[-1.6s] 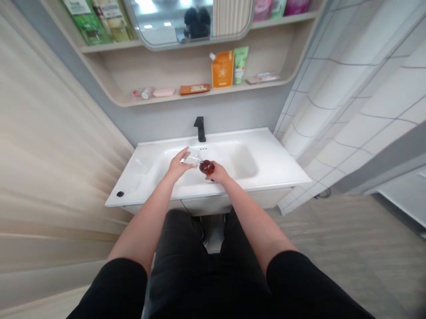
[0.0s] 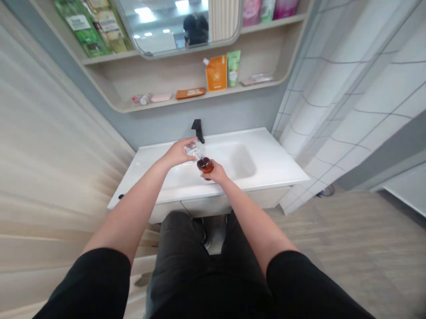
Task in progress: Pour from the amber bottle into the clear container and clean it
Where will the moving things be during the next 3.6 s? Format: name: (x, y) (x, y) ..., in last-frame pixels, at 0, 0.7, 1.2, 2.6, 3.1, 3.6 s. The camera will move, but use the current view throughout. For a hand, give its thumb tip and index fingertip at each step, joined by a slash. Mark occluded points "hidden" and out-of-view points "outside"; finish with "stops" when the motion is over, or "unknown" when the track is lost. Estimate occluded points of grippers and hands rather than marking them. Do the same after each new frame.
small clear container: (193, 151) (198, 146) (201, 144) (204, 144) (202, 144) (191, 153)
left hand: (197, 160)/(198, 139) (200, 158)/(203, 137) (201, 157)/(207, 137) (203, 155)/(210, 137) (201, 156)/(207, 138) (196, 161)/(188, 145)

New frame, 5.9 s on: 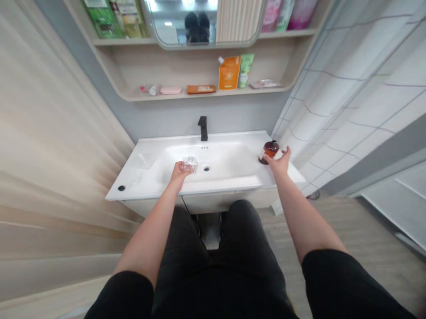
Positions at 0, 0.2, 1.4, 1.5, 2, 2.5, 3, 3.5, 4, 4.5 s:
small clear container: (190, 165) (192, 163) (203, 168) stops
white pump top with tube: (134, 181) (134, 181) (134, 181) (135, 180) (140, 179) (157, 178) (188, 164) (192, 164) (196, 166) (196, 165)
left hand: (194, 169)/(184, 164) (196, 170)/(187, 163) (143, 176)/(137, 172) (143, 178)/(133, 174) (142, 181)/(140, 176) (160, 177)/(158, 174) (191, 166)/(192, 162) (195, 169)/(195, 159) (198, 166)/(197, 159) (198, 165)/(197, 160)
right hand: (265, 153)/(283, 145) (257, 163)/(257, 164) (198, 176)/(202, 165) (198, 176)/(202, 165) (198, 176)/(202, 166) (197, 178)/(200, 166) (196, 179)/(198, 166) (196, 179)/(197, 165) (196, 175)/(200, 163) (196, 175)/(200, 161)

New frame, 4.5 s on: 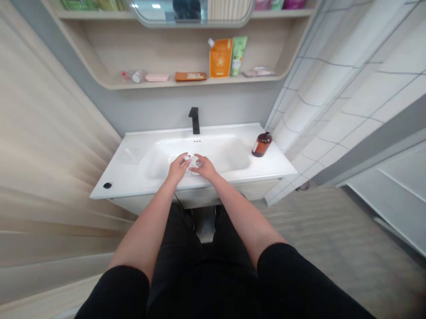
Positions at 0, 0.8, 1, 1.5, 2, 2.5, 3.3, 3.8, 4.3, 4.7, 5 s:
small clear container: (195, 163) (195, 163) (196, 163) (196, 163) (196, 163) (196, 162) (195, 161) (145, 170) (130, 170) stops
white pump top with tube: (188, 159) (187, 160) (188, 161) (188, 161) (188, 161) (187, 160) (186, 160) (138, 166) (123, 169) (121, 163) (121, 163)
left hand: (190, 160)/(188, 154) (189, 160)/(189, 155) (190, 161)/(189, 156) (189, 163)/(189, 158) (190, 163)/(189, 155) (191, 162)/(189, 155) (195, 164)/(184, 150) (154, 168)/(143, 162) (135, 171)/(122, 165) (124, 181)/(112, 176) (125, 184)/(117, 179)
right hand: (188, 170)/(192, 156) (189, 170)/(193, 155) (189, 170)/(193, 156) (189, 171)/(192, 156) (189, 170)/(193, 156) (188, 171)/(192, 156) (189, 168)/(195, 155) (187, 170)/(188, 159) (190, 161)/(190, 166) (193, 156)/(190, 166) (193, 157)/(191, 166)

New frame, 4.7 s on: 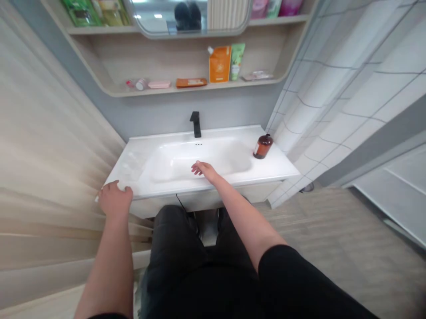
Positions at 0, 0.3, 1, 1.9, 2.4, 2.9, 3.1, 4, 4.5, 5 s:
amber bottle: (263, 146) (263, 146) (263, 146) (263, 146) (245, 149) (224, 153) (203, 161) (201, 168) stops
black bottle cap: (114, 188) (114, 188) (115, 187) (189, 168) (189, 168) (189, 162) (191, 154) (197, 158) stops
left hand: (128, 184)/(117, 179) (130, 187)/(122, 182) (125, 187)/(114, 182) (192, 169)/(193, 167) (194, 170)/(193, 169) (193, 162)/(190, 162) (193, 155)/(191, 155) (198, 161)/(198, 149) (196, 161)/(193, 151) (199, 163)/(198, 156)
right hand: (195, 159)/(192, 169) (195, 159)/(193, 169) (195, 160)/(193, 169) (207, 163)/(210, 160) unknown

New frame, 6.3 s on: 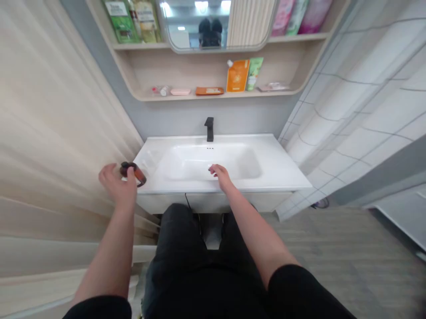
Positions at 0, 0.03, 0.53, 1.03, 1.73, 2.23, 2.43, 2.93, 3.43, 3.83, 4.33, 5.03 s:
small clear container: (148, 167) (148, 167) (150, 167) (151, 166) (209, 171) (205, 175) (206, 173) (205, 173) (206, 173) (206, 173) (205, 174) (215, 168)
white pump top with tube: (142, 162) (142, 162) (146, 160) (172, 163) (206, 166) (202, 169) (203, 169) (202, 169) (201, 168) (202, 168) (193, 156) (184, 167)
left hand: (137, 170)/(129, 169) (138, 172)/(132, 172) (152, 162)/(151, 162) (155, 159)/(149, 160) (208, 170)/(208, 163) (206, 173)/(202, 169) (208, 176)/(203, 169) (208, 176)/(203, 169) (208, 176)/(202, 168) (206, 175)/(203, 165) (197, 159)/(193, 152) (188, 168)/(185, 161)
right hand: (212, 165)/(210, 171) (211, 165)/(211, 172) (208, 168)/(211, 175) (209, 169)/(211, 175) (200, 181)/(204, 168) (200, 184)/(203, 169) (200, 184)/(203, 169) (199, 184)/(202, 169) (200, 184)/(203, 169) (199, 184)/(203, 169) (199, 184)/(204, 171) (210, 172)/(219, 163)

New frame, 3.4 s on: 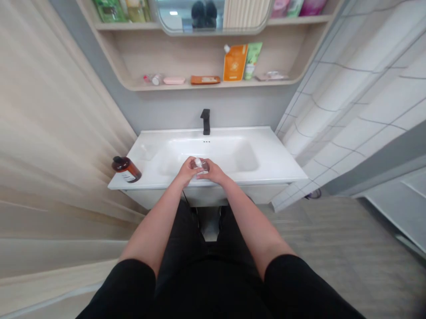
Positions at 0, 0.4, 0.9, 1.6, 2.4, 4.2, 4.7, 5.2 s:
amber bottle: (127, 170) (127, 170) (127, 170) (127, 170) (127, 170) (127, 170) (123, 167) (206, 184)
small clear container: (202, 167) (203, 167) (202, 168) (212, 162) hidden (281, 165) stops
white pump top with tube: (198, 162) (198, 162) (189, 150) (180, 161) (174, 163) (146, 173) stops
black bottle cap: (116, 159) (116, 159) (116, 159) (116, 159) (116, 159) (116, 159) (116, 159) (206, 178)
left hand: (204, 170)/(198, 162) (202, 168)/(199, 159) (193, 153)/(189, 146) (184, 162)/(180, 155) (178, 164)/(174, 162) (146, 178)/(140, 175) (137, 167)/(113, 164) (215, 187)/(206, 167)
right hand: (196, 178)/(199, 163) (196, 178)/(199, 163) (196, 178)/(200, 165) (206, 165)/(215, 157) unknown

